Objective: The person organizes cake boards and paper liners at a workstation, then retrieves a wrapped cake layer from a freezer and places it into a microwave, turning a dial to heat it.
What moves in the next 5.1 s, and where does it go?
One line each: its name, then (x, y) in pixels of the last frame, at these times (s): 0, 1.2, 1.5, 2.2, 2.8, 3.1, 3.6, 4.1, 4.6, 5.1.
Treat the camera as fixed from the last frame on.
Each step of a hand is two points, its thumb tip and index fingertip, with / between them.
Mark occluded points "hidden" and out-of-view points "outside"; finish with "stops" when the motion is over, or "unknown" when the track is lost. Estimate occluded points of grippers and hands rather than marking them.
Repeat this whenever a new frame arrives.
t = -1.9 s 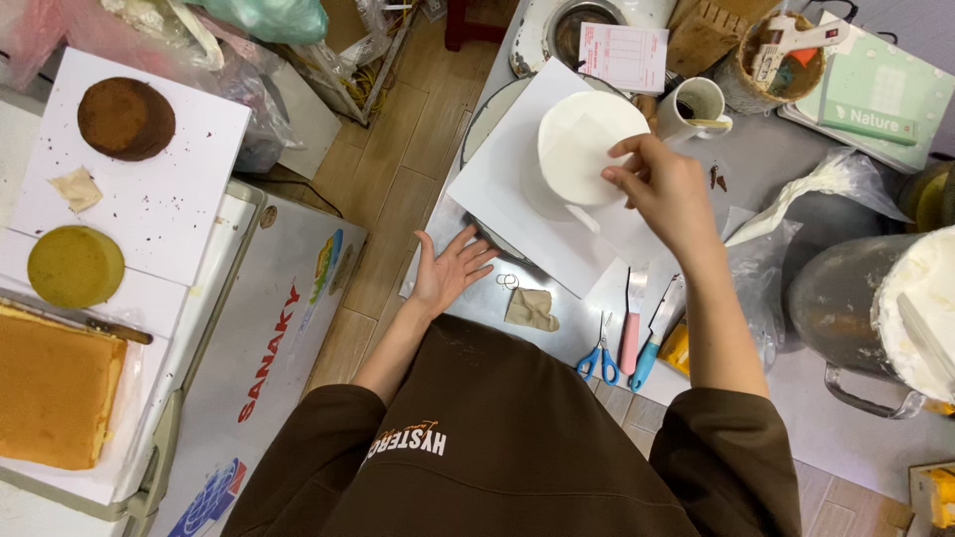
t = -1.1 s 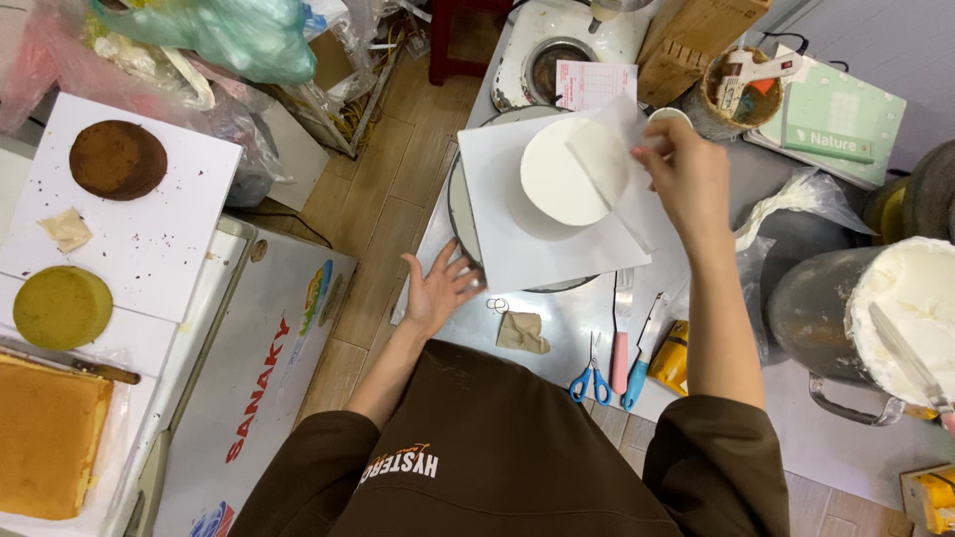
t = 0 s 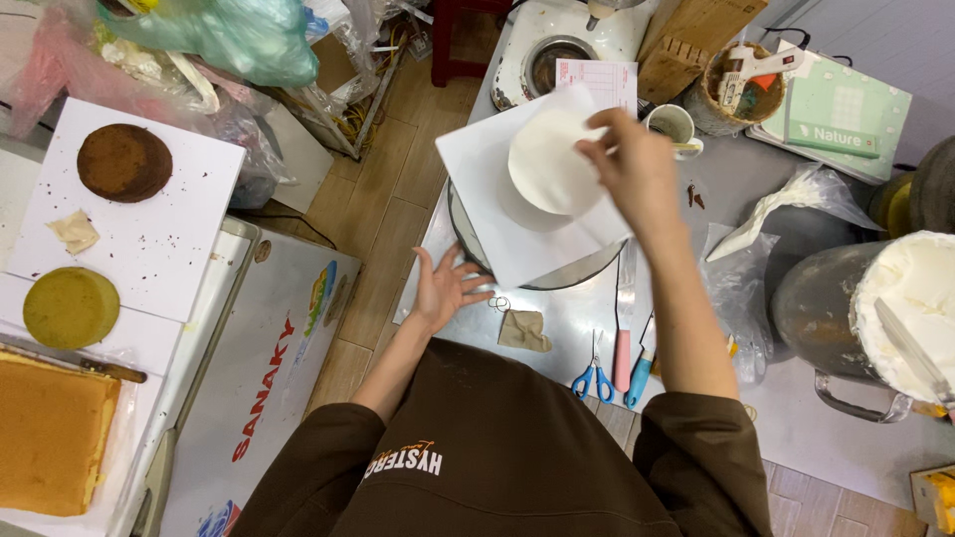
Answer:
white frosted cake on square board: (555, 170) (551, 171) (556, 175) (555, 165) (550, 161) (562, 163) (548, 183) (516, 162) stops
round cake turntable: (537, 200) (535, 187) (538, 185) (536, 187) (537, 189) (551, 194) (546, 200) (515, 170) stops
translucent plastic scraper sheet: (585, 149) (586, 157) (589, 158) (581, 155) (576, 155) (641, 141) (720, 286) (758, 291) (904, 389) (885, 364)
left hand: (414, 247)/(460, 243) (408, 245)/(451, 236) (412, 245)/(459, 239) (411, 239)/(458, 234) (404, 236)/(452, 230) (387, 232)/(434, 219) (388, 236)/(435, 228) (429, 239)/(430, 221) (438, 245)/(436, 235) (437, 247)/(433, 240)
right hand: (579, 148)/(593, 131) (592, 135)/(611, 116) (586, 133)/(604, 115) (573, 135)/(584, 117) (565, 140)/(578, 122) (659, 123)/(675, 110) (741, 281)/(752, 285) (745, 317)/(800, 307) (851, 398)/(867, 399) (849, 350)/(875, 352)

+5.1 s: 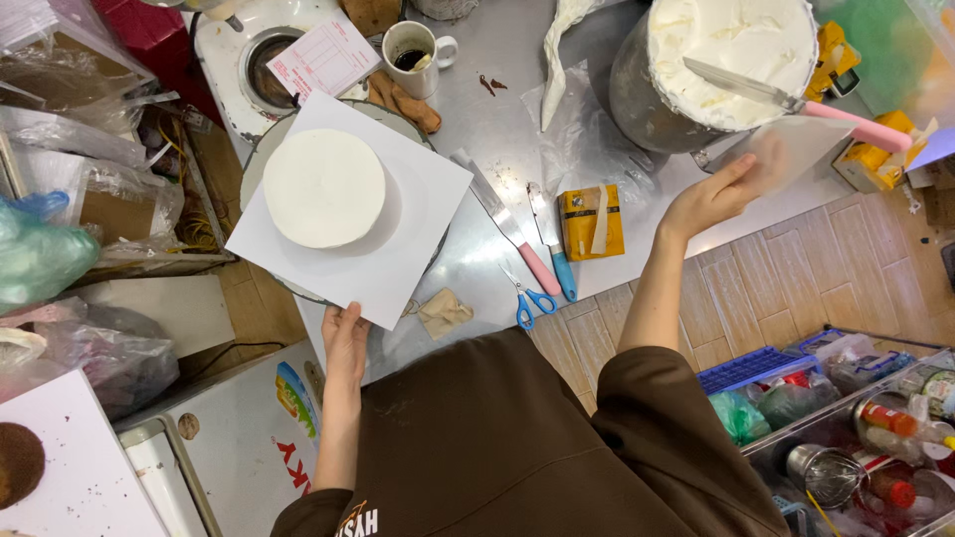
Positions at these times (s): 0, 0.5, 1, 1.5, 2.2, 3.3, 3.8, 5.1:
translucent plastic scraper sheet: (791, 152) (729, 131) (730, 132) (717, 136) (710, 168) (693, 145) (611, 223) (549, 348)
crumpled beige tissue: (443, 312) (443, 312) (443, 312) (443, 312) (443, 312) (443, 312) (448, 335) (477, 368)
left hand: (354, 302)/(352, 295) (356, 305)/(354, 297) (357, 308)/(357, 297) (356, 308)/(358, 299) (352, 304)/(354, 295) (353, 310)/(356, 292) (439, 359)/(432, 326) (497, 384)/(487, 363)
right hand: (751, 160)/(778, 145) (704, 136)/(739, 119) (690, 156)/(731, 143) (683, 168)/(729, 145) (713, 203)/(720, 201) (710, 164)/(700, 165) (628, 235)/(623, 238) (533, 335)/(541, 328)

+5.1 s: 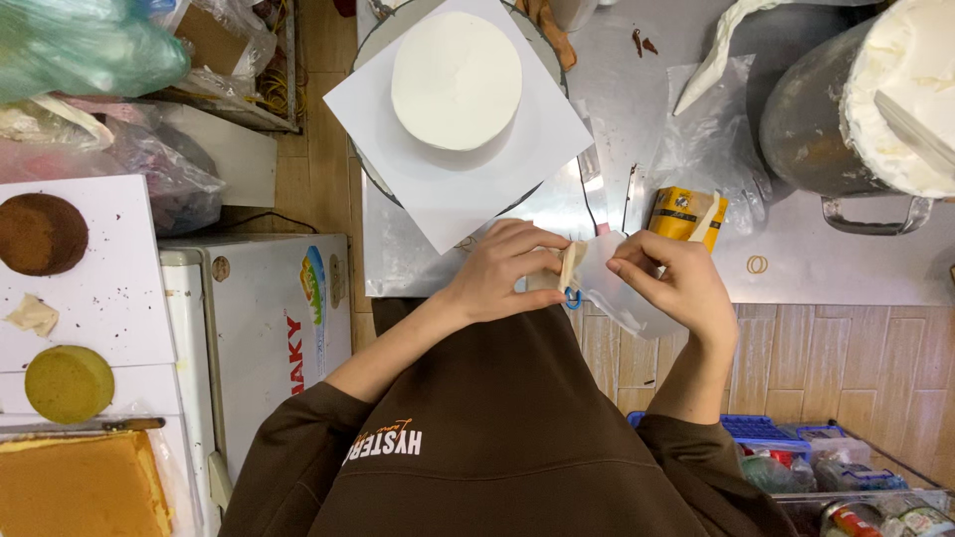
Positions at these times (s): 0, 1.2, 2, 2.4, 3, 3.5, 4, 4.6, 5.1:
white frosted cake on square board: (457, 95) (457, 95) (457, 95) (457, 95) (457, 95) (457, 95) (457, 95) (501, 96) (503, 85)
round cake turntable: (457, 113) (457, 113) (457, 113) (457, 113) (457, 113) (457, 113) (457, 113) (498, 115) (505, 107)
translucent plastic scraper sheet: (624, 283) (602, 284) (670, 254) (821, 250) (587, 308) (579, 271) (688, 148) (750, 140) (759, 124)
crumpled beige tissue: (564, 268) (552, 290) (570, 327) (554, 332) (567, 304) (569, 271) (778, 68) stops
left hand: (560, 299)/(556, 275) (555, 260)/(521, 222) (591, 299)/(576, 260) (570, 305)/(569, 280) (559, 275)/(555, 257) (495, 265)/(498, 259) (435, 246)/(400, 214) (402, 184)/(396, 170) (421, 181)/(425, 178)
right hand: (613, 265)/(622, 262) (611, 295)/(608, 292) (722, 260)/(678, 263) (897, 279)/(835, 271) (613, 320)/(600, 306) (627, 261)/(610, 264) (737, 154)/(708, 152) (727, 181)/(742, 150) (757, 161)/(742, 165)

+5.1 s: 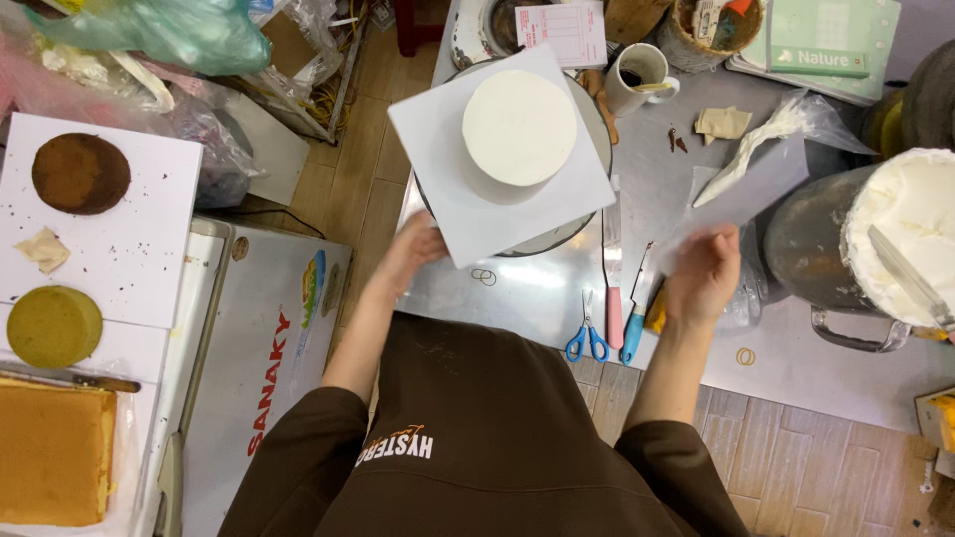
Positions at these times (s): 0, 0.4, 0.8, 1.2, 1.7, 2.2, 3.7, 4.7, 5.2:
white frosted cake on square board: (513, 137) (537, 128) (556, 126) (556, 139) (546, 144) (535, 151) (510, 109) (512, 136) (512, 136)
round cake turntable: (512, 157) (529, 160) (531, 159) (534, 158) (534, 159) (526, 161) (503, 153) (498, 161) (498, 161)
translucent plastic scraper sheet: (731, 206) (736, 222) (723, 209) (716, 223) (699, 222) (637, 206) hidden hidden hidden
pair of rubber bands: (483, 276) (483, 276) (483, 276) (483, 276) (483, 276) (483, 276) (483, 276) (490, 276) (523, 307)
yellow rubber band: (745, 357) (745, 357) (745, 357) (745, 357) (745, 357) (745, 357) (755, 339) (652, 275) (523, 306)
left hand: (425, 210)/(429, 210) (384, 176)/(403, 169) (409, 198)/(433, 196) (438, 204)/(453, 203) (459, 216)/(464, 218) (424, 200)/(424, 204) (416, 208)/(406, 181) (490, 276)/(482, 273) (513, 293)/(514, 269)
right hand: (728, 237)/(715, 239) (727, 252)/(729, 240) (717, 238)/(730, 219) (712, 252)/(736, 225) (712, 241)/(730, 217) (654, 212)/(657, 192) (748, 328)/(769, 338) (658, 271)/(667, 260) (527, 309)/(520, 289)

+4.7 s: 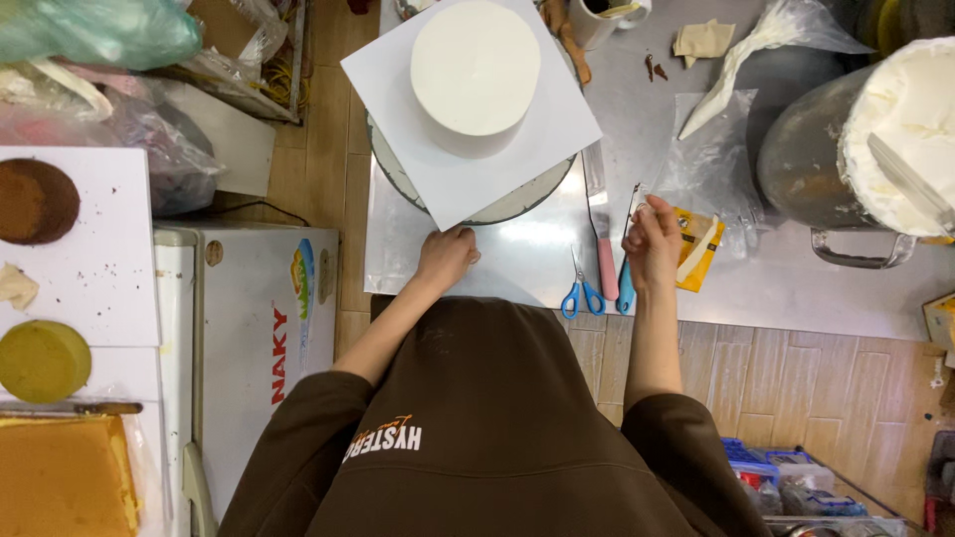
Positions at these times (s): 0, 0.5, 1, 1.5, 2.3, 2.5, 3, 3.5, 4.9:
pair of rubber bands: (467, 254) (497, 274) (465, 352) outside outside outside outside outside hidden
yellow rubber band: (636, 221) (502, 271) (475, 323) (368, 526) outside outside outside outside hidden
left hand: (475, 250)/(466, 248) (497, 265)/(494, 240) (460, 325)/(450, 301) (380, 488)/(359, 478) outside outside outside outside outside
right hand: (644, 214)/(652, 200) (515, 278)/(504, 259) (486, 308)/(485, 306) (399, 456)/(400, 460) outside outside outside outside (259, 516)/(244, 488)

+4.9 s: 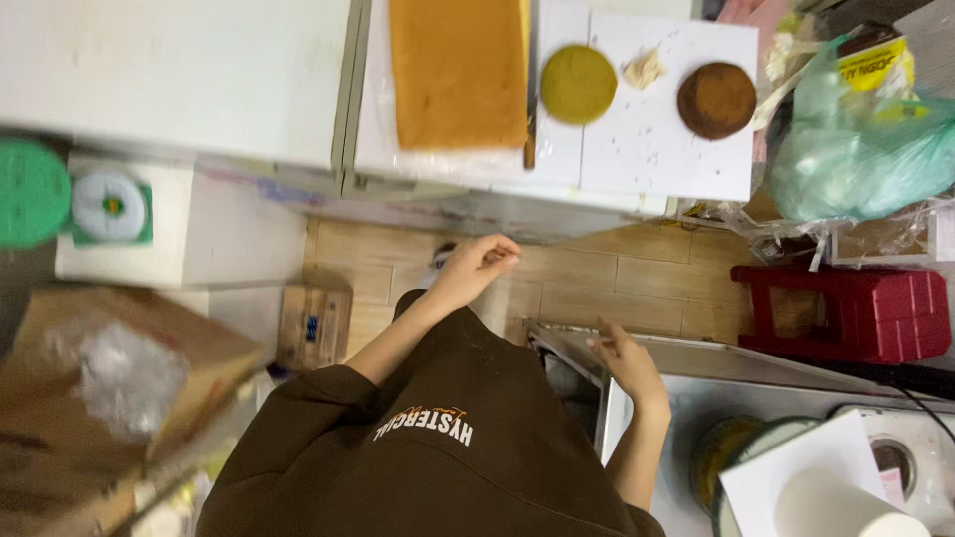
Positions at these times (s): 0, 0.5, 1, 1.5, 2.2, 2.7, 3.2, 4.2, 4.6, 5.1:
left hand: (518, 260)/(522, 251) (538, 190)/(545, 170) (514, 206)/(531, 167) (495, 184)/(506, 161) (551, 203)/(567, 197) (648, 349)/(651, 351) (736, 448)/(744, 436) (703, 489)/(749, 473) (675, 390)/(708, 363) (590, 341)/(614, 310)
right hand: (588, 339)/(601, 315) (555, 238)/(571, 219) (560, 197)/(577, 186) (533, 215)/(532, 195) (570, 225)/(611, 201) (665, 421)/(710, 418) (673, 497)/(700, 492) (685, 500)/(744, 529) (697, 509)/(755, 526) (675, 423)/(684, 410)

